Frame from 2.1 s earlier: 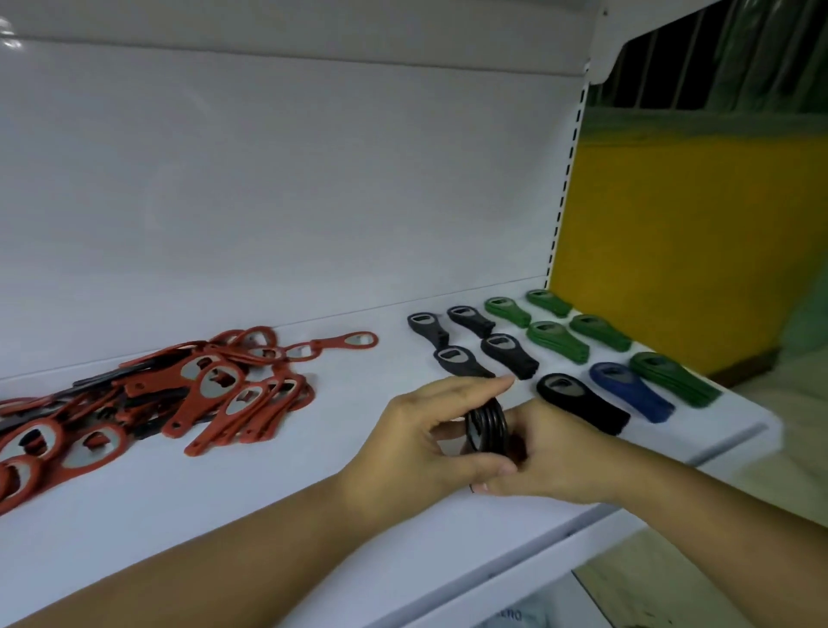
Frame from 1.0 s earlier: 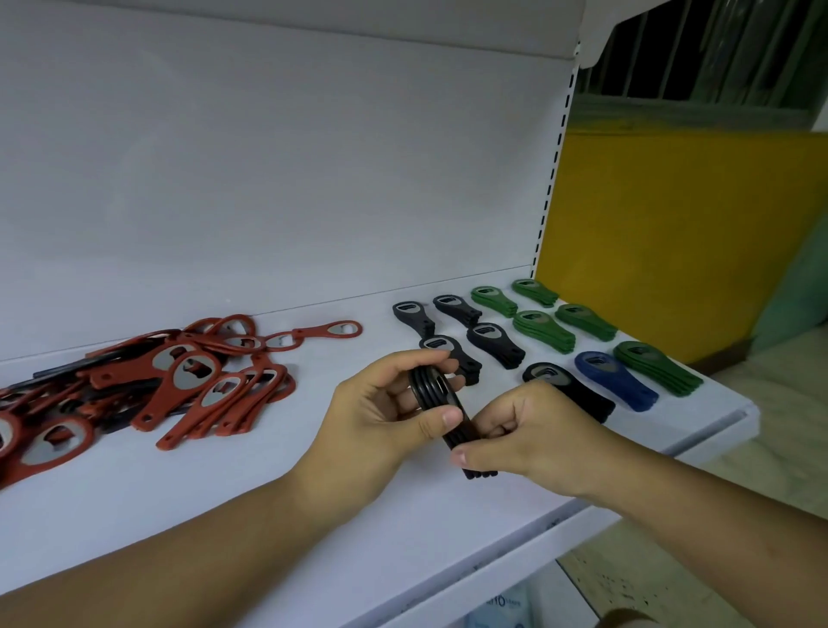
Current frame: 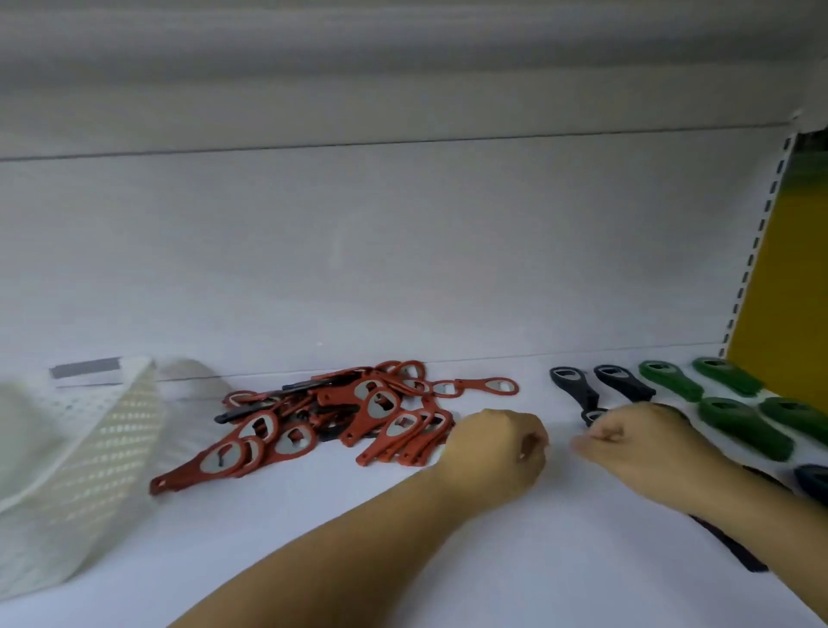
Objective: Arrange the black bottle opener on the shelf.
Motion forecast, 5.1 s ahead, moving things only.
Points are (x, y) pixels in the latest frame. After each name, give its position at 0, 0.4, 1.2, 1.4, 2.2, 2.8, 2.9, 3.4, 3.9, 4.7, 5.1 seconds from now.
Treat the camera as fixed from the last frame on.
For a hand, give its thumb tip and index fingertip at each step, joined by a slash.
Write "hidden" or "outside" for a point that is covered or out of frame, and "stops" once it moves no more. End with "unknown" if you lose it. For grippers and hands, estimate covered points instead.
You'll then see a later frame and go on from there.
stack of black bottle openers: hidden hidden (311, 376) (292, 336) (293, 454) (275, 488) (275, 480) (165, 481) (154, 484) (268, 469) (257, 465)
black bottle opener: hidden hidden hidden hidden (384, 426) (309, 468) (289, 475) hidden hidden hidden hidden
black bottle opener: hidden hidden hidden hidden (246, 409) (246, 409) (246, 409) (235, 409) (259, 378) hidden hidden
left hand: (533, 440)/(541, 435) (309, 419)/(298, 425) (286, 373)/(288, 374) (284, 347)/(279, 348) (298, 448)/(303, 409) (277, 433)/(313, 424) (286, 433)/(306, 417) (181, 482)/(177, 421) (170, 460)/(167, 429) (277, 449)/(283, 426) (251, 420)/(287, 414)
right hand: (568, 437)/(618, 464) (403, 404)/(396, 414) (396, 398)/(393, 404) (393, 389)/(390, 392) (377, 399)/(377, 391) (309, 428)/(316, 431) (287, 430)/(299, 434) (245, 401)/(244, 401) (260, 349)/(262, 355) (335, 390)/(329, 390) (296, 376)/(306, 377)

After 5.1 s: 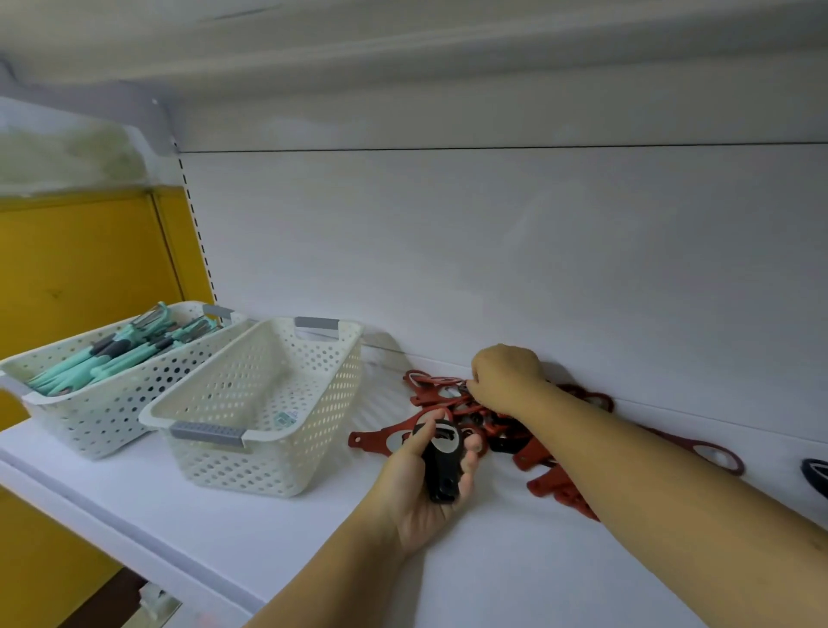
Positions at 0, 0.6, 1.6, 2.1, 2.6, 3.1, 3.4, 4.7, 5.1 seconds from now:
stack of black bottle openers: (442, 460) (444, 465) (781, 594) outside outside outside outside (762, 476) (766, 478)
left hand: (442, 414)/(476, 421) (444, 419)/(466, 417) outside outside outside outside (780, 489)/(772, 460) (665, 503)/(666, 485) (684, 521)/(681, 496)
right hand: (476, 376)/(484, 379) (479, 333)/(480, 334) outside outside outside outside outside (771, 477)/(801, 497) (770, 459)/(806, 495)

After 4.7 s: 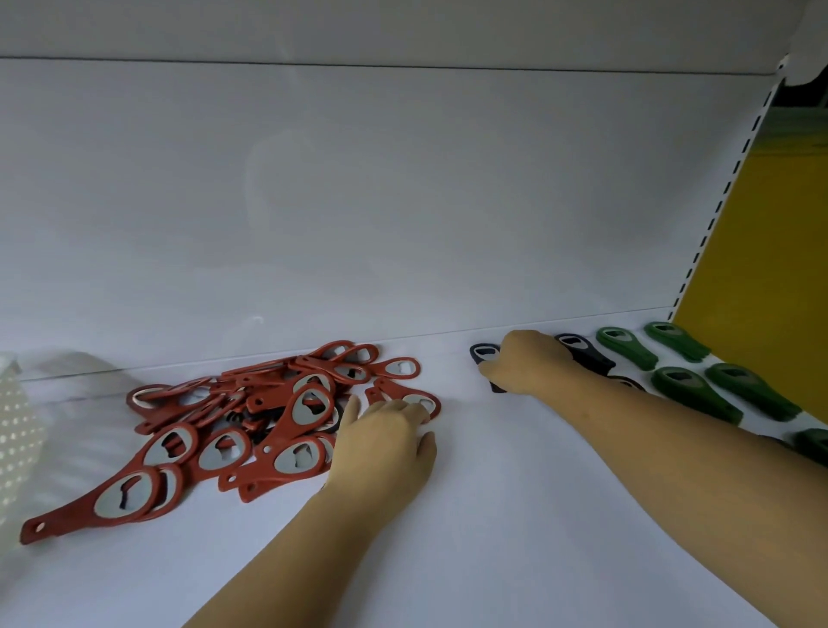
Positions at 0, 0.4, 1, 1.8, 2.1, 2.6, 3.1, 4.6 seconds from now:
small stack of black bottle openers: hidden hidden hidden (287, 401) (299, 397) (219, 378) (206, 380) (157, 400)
black bottle opener: hidden hidden hidden (302, 427) (302, 427) (298, 426) (295, 402) hidden
left hand: (424, 423)/(426, 405) (440, 431)/(438, 409) (399, 422)/(410, 414) (205, 422)/(198, 376) (281, 394)/(291, 371) (220, 380)/(230, 352) (204, 378)/(232, 344) (182, 372)/(164, 339)
right hand: (494, 364)/(511, 372) (491, 350)/(513, 369) (415, 368)/(444, 391) (334, 382)/(339, 378) (340, 377)/(350, 378) (314, 412)/(305, 401) (318, 369)/(317, 368) (317, 394)/(311, 388)

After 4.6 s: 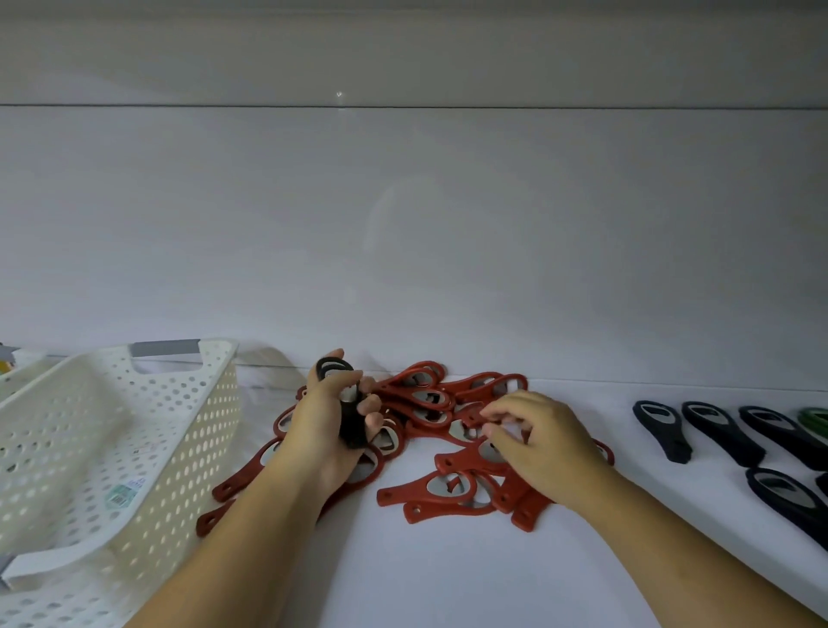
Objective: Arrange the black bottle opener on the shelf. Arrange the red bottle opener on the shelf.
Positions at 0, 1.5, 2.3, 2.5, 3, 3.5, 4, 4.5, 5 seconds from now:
small stack of black bottle openers: (344, 400) (687, 521) (729, 516) stops
stack of red bottle openers: hidden hidden (527, 476) (519, 470) (533, 431) (467, 455) (462, 446) (481, 493) (453, 469)
red bottle opener: hidden (589, 463) hidden hidden hidden (573, 443) (592, 422) (481, 504) hidden
red bottle opener: hidden hidden hidden hidden (563, 507) (563, 507) (563, 507) (563, 507) (554, 481)
left hand: (365, 378)/(353, 345) (559, 509)/(565, 458) (459, 430)/(477, 427) (458, 427)/(477, 429) (513, 440)/(521, 409) (488, 452)/(502, 431) (473, 456)/(503, 421) (518, 483)/(548, 466) (486, 437)/(499, 414)
right hand: (481, 423)/(473, 416) (693, 551)/(733, 580) (528, 450)/(569, 469) (505, 449)/(536, 439) (545, 404)/(554, 408) (575, 443)/(598, 464) (626, 394)/(605, 395) (518, 427)/(514, 404) (537, 453)/(558, 446)

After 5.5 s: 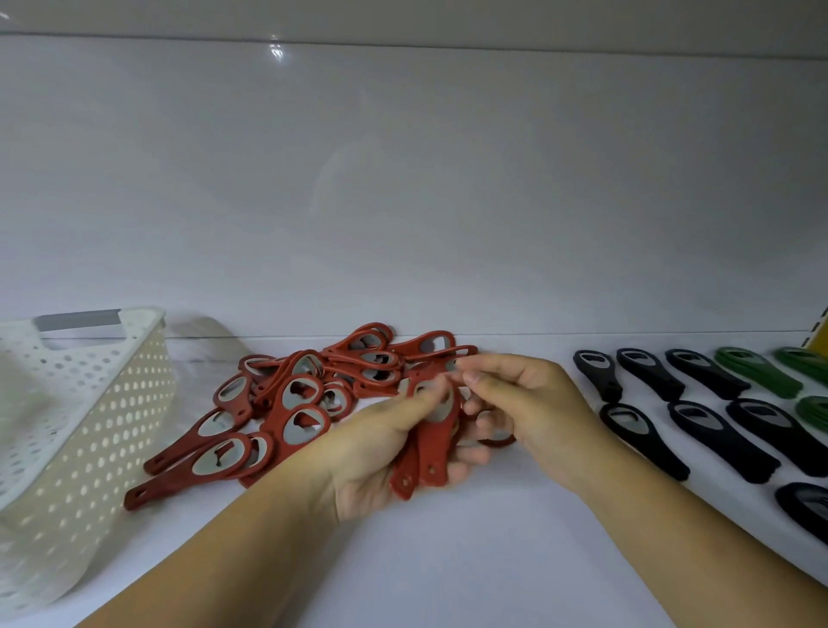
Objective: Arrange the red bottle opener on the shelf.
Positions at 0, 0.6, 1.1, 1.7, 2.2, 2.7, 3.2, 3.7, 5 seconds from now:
stack of red bottle openers: (417, 443) (394, 408) (424, 450) (408, 408) (448, 409) (465, 423) (463, 426) (545, 464) (759, 531)
red bottle opener: hidden (501, 400) (466, 429) hidden hidden hidden hidden hidden hidden
left hand: (453, 385)/(484, 404) (412, 410)/(419, 365) (453, 386)/(491, 430) (439, 393)/(436, 375) (501, 420)/(476, 350) (491, 465)/(492, 365) (472, 425)/(477, 368) (550, 486)/(544, 386) (460, 452)/(494, 444)
right hand: (461, 375)/(450, 366) (488, 416)/(509, 387) (463, 393)/(453, 385) (418, 438)/(435, 456) (441, 464)/(445, 460) (446, 487)/(474, 477) (451, 478)/(477, 489) (528, 540)/(555, 558) (576, 413)/(620, 445)

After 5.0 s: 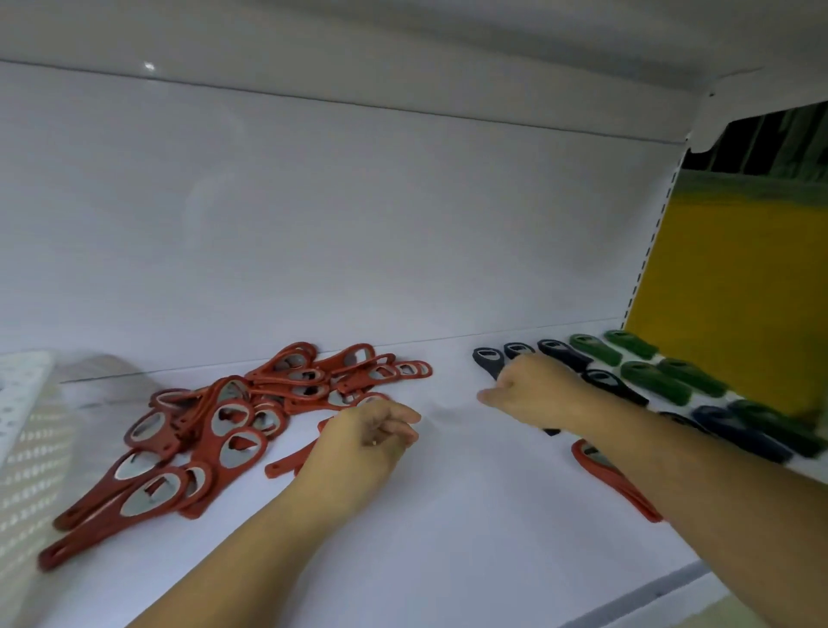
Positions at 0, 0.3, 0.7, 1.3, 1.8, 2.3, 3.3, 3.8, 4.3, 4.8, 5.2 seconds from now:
stack of red bottle openers: (406, 370) (406, 370) (411, 365) (365, 387) (332, 398) (343, 405) (337, 414) (345, 426) (349, 409) (318, 414) (332, 417)
red bottle opener: hidden hidden hidden hidden (390, 382) (396, 340) hidden hidden hidden hidden hidden
red bottle opener: hidden hidden hidden hidden hidden hidden (372, 370) (363, 405) hidden hidden hidden
red bottle opener: hidden hidden hidden hidden hidden hidden hidden hidden (402, 369) (404, 350) (344, 421)
left hand: (394, 439)/(422, 426) (360, 421)/(393, 406) (358, 407)/(388, 401) (362, 381)/(377, 371) (330, 376)/(353, 383) (329, 375)/(366, 392) (350, 399)/(356, 376) (369, 399)/(399, 413) (366, 430)/(379, 361) (324, 366)/(348, 380) (363, 374)/(372, 363)
right hand: (479, 394)/(512, 412) (419, 356)/(437, 369) (431, 361)/(443, 378) (363, 364)/(361, 360) (387, 390)/(384, 378) (408, 328)/(404, 341) (387, 371)/(386, 372) (358, 364)/(358, 375) (403, 370)/(427, 367) (419, 331)/(411, 327) (337, 364)/(327, 358)

